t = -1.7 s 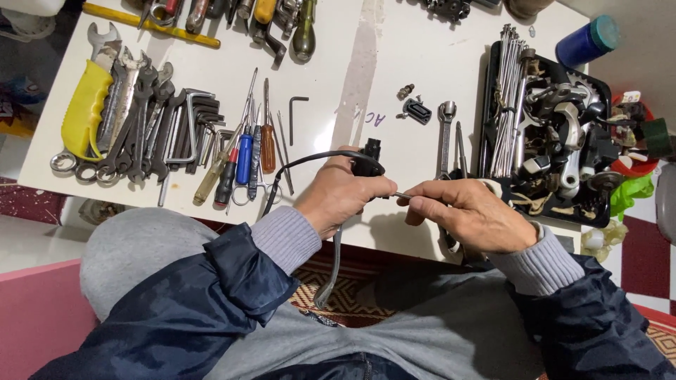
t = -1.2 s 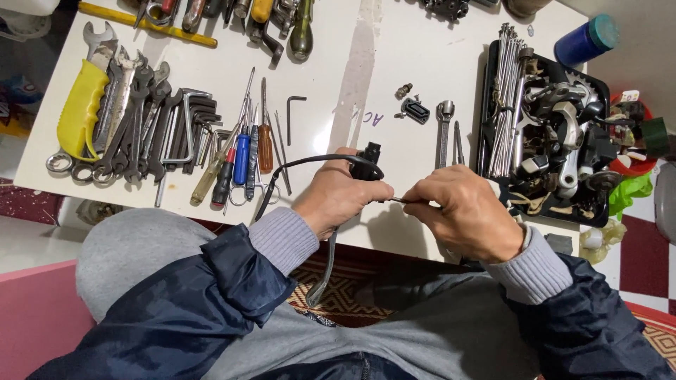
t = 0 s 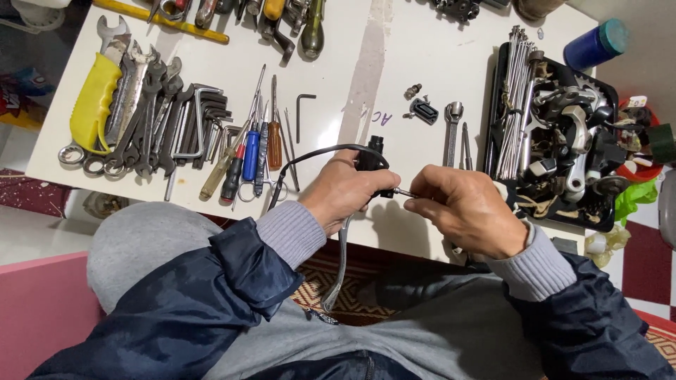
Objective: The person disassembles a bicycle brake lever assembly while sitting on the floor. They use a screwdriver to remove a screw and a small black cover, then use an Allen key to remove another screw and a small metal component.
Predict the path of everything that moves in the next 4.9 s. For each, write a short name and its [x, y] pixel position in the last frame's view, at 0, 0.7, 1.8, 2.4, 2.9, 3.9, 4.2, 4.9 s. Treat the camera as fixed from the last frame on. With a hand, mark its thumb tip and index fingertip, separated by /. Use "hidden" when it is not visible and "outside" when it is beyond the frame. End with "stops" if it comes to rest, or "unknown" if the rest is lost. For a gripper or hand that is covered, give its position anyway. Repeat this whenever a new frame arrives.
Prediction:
small Allen key: [408, 193] [404, 197] [446, 138] hidden hidden [466, 126] hidden hidden
small curved black clamp piece: [388, 193] [388, 195] [417, 145] [417, 145] [421, 138] [433, 135] stops
small metal screw: [398, 190] [398, 194] hidden hidden [419, 156] [419, 156] [421, 153] [410, 116]
left hand: [398, 192]/[379, 176] [395, 193]/[377, 177] [391, 175]/[369, 165] [395, 182]/[370, 170] [394, 178]/[368, 168] [393, 179]/[369, 169] [397, 180]/[369, 170] [394, 137]/[366, 154]
right hand: [415, 202]/[411, 197] [406, 204]/[406, 200] [437, 147]/[442, 139] [421, 156]/[430, 146] [429, 141]/[426, 147] [444, 145]/[452, 133] [424, 159]/[429, 152] [416, 132]/[422, 127]

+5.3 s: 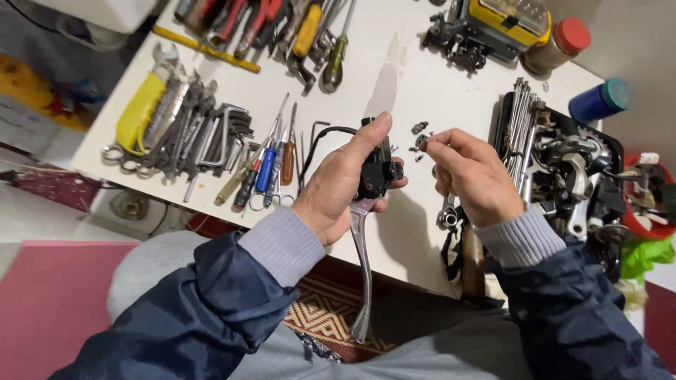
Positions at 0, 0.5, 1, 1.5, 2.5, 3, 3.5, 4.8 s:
black brake lever assembly with silver lever and cable: [372, 185] [375, 176] [392, 177] [395, 176] [356, 160] [341, 140] [359, 149] [386, 160]
long wooden-handled screwdriver: [470, 248] [470, 248] [470, 248] [470, 248] [470, 248] [470, 248] [470, 248] [496, 218]
small Allen key: hidden hidden [438, 249] [444, 239] [406, 183] [392, 163] [382, 193] hidden
left hand: [388, 113]/[389, 152] [370, 114]/[399, 144] [391, 120]/[402, 140] [386, 132]/[401, 151] [354, 111]/[366, 124] [334, 88]/[348, 106] [358, 104]/[370, 111] [387, 116]/[393, 109]
right hand: [433, 144]/[423, 146] [424, 184]/[423, 183] [382, 248]/[385, 224] [381, 244]/[385, 221] [420, 184]/[414, 177] [392, 170]/[395, 161] [375, 201]/[374, 196] [475, 251]/[492, 215]

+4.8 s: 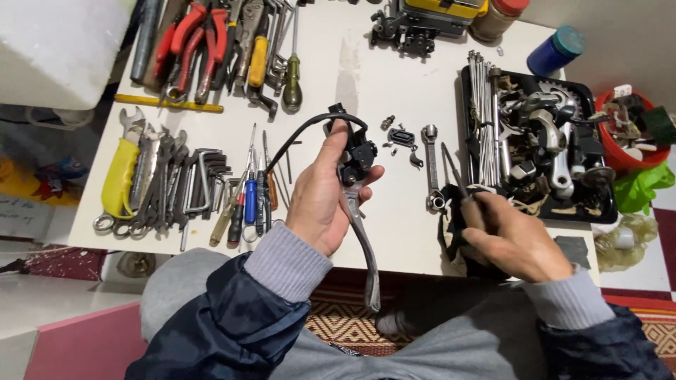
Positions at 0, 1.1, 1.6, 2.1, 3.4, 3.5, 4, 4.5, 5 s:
long wooden-handled screwdriver: [466, 198] [488, 259] [489, 255] [486, 262] [484, 276] [479, 273] [473, 273] [495, 226] [493, 193]
left hand: [342, 131]/[350, 121] [347, 136]/[360, 122] [357, 135]/[364, 130] [370, 142]/[371, 133] [369, 131]/[368, 143] [364, 131]/[368, 138] [362, 130]/[362, 136] [346, 161]/[349, 129] [344, 139]/[354, 148]
right hand: [466, 232]/[476, 193] [525, 300]/[511, 250] [540, 285]/[504, 247] [544, 282]/[486, 271] [518, 307]/[488, 255] [510, 305]/[487, 256] [492, 312]/[490, 259] [606, 226]/[586, 213] [572, 228]/[591, 186]

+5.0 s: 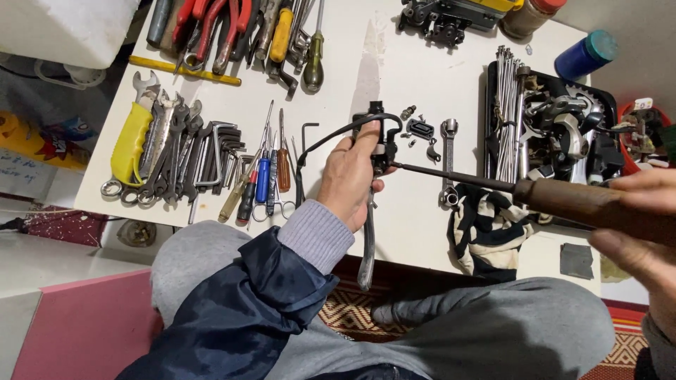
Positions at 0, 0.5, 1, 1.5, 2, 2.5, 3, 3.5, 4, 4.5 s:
long wooden-handled screwdriver: [524, 191] [520, 171] [515, 175] [512, 182] [512, 183] [515, 182] stops
left hand: [373, 123]/[379, 133] [371, 125]/[372, 146] [369, 124]/[369, 140] [368, 130]/[370, 132] [368, 123]/[366, 137] [367, 127]/[368, 132] [367, 126]/[367, 130] stops
right hand: [598, 234]/[624, 193] [641, 146]/[627, 132] [581, 198]/[614, 133] [598, 190]/[607, 150] [606, 176]/[608, 141] [587, 204]/[616, 146] [610, 189]/[611, 148] [599, 190]/[604, 153] [577, 216]/[619, 148] [604, 195]/[607, 158]

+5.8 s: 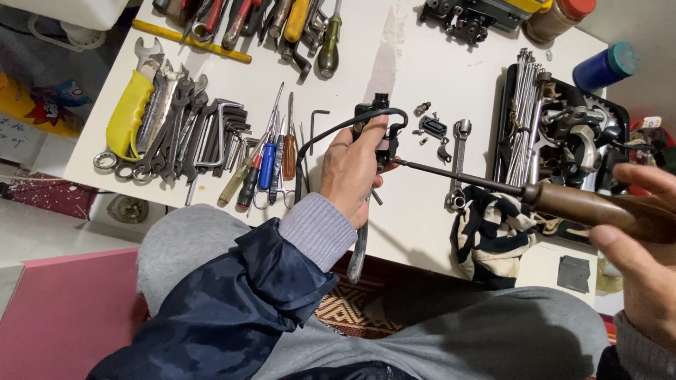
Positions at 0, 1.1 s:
long wooden-handled screwdriver: [531, 194] [519, 209]
left hand: [381, 125]/[382, 122] [400, 156]/[378, 134]
right hand: [594, 226]/[625, 169] [535, 249]/[534, 189]

